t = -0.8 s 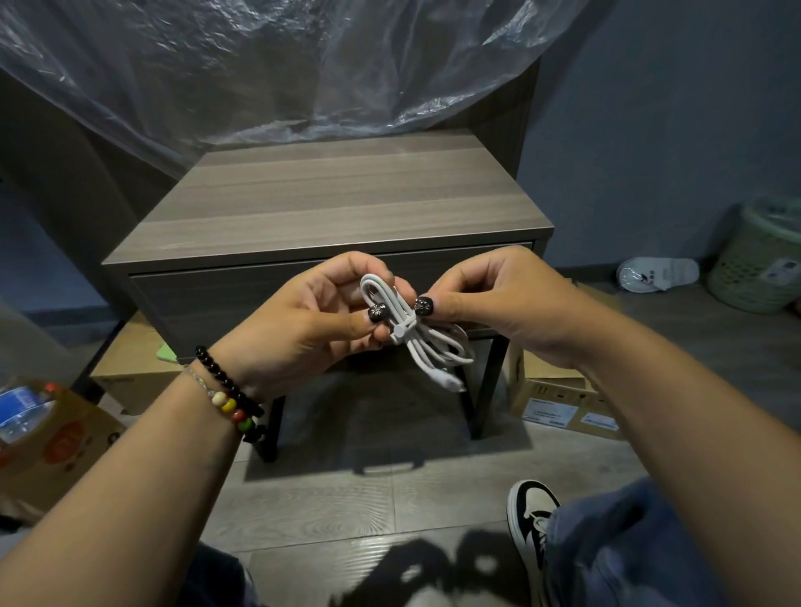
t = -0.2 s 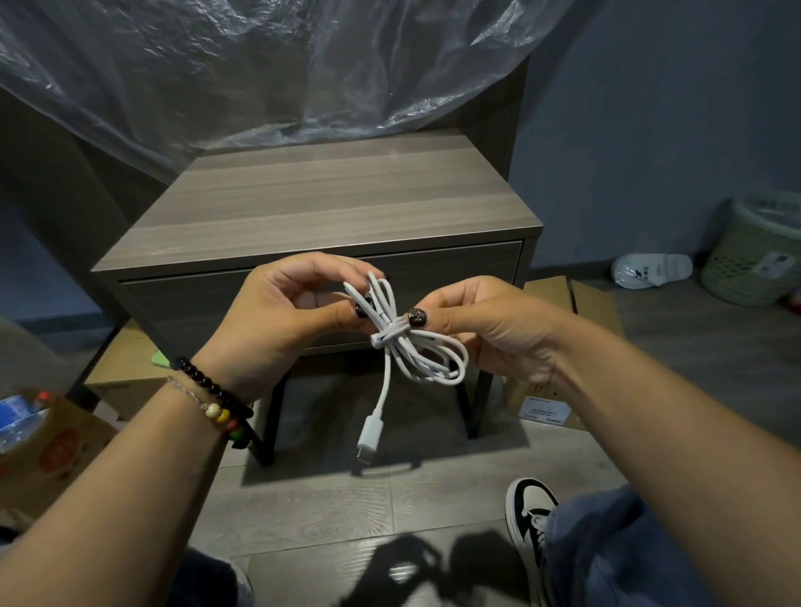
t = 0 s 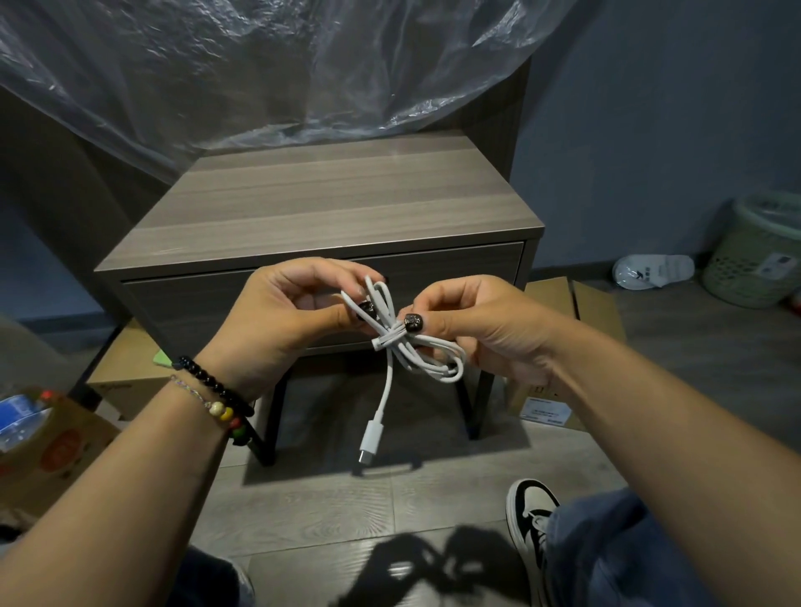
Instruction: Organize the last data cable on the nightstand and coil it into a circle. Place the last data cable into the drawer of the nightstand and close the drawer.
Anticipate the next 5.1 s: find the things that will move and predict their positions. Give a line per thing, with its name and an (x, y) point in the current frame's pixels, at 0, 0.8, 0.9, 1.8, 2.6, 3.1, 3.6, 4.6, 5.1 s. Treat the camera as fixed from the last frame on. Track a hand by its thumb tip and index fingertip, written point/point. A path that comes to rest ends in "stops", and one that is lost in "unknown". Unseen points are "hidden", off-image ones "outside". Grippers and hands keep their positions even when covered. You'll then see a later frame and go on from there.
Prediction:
coiled white data cable: (400, 335) (459, 329) (459, 327) (418, 295) (291, 327) (299, 343) (293, 346) (273, 315) hidden
wooden nightstand drawer with black handle: (328, 300) (328, 300) (328, 300) (328, 354) (274, 440) (264, 440) (278, 435) (326, 373) (335, 317)
left hand: (369, 315)/(366, 296) (369, 315)/(369, 273) (375, 311)/(359, 265) (320, 322)/(309, 304) (264, 419)/(256, 349) (264, 425)/(269, 363) (267, 432)/(272, 363) (276, 362)/(278, 336) (289, 292)/(288, 237)
right hand: (414, 327)/(404, 323) (469, 328)/(446, 319) (467, 326)/(443, 316) (429, 284)/(406, 286) (297, 319)/(312, 318) (306, 331)/(317, 327) (301, 332)/(316, 337) (364, 347)/(381, 318) (382, 299)/(407, 227)

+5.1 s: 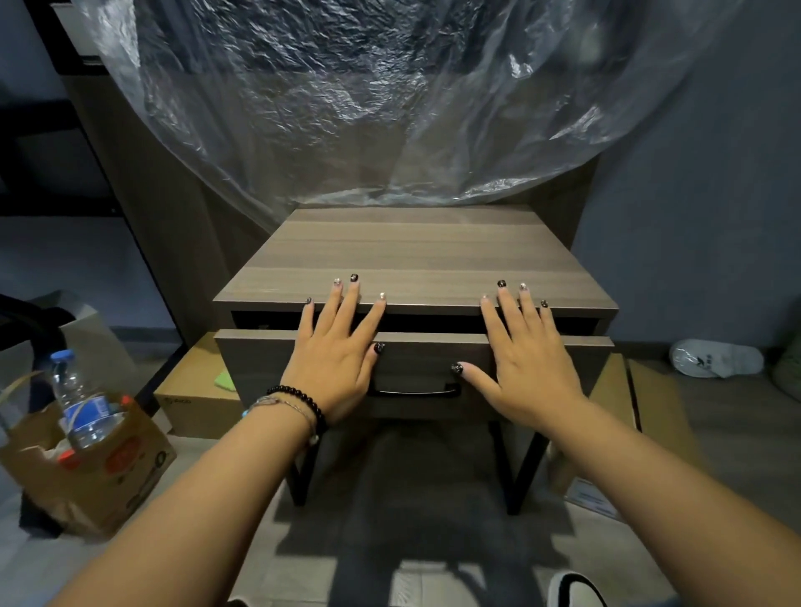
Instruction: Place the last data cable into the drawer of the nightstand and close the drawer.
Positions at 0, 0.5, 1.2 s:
wooden nightstand drawer with black handle: (416, 369) (415, 351) (416, 351)
right hand: (460, 358)/(486, 294) (462, 343)/(488, 289) (466, 340)/(484, 295)

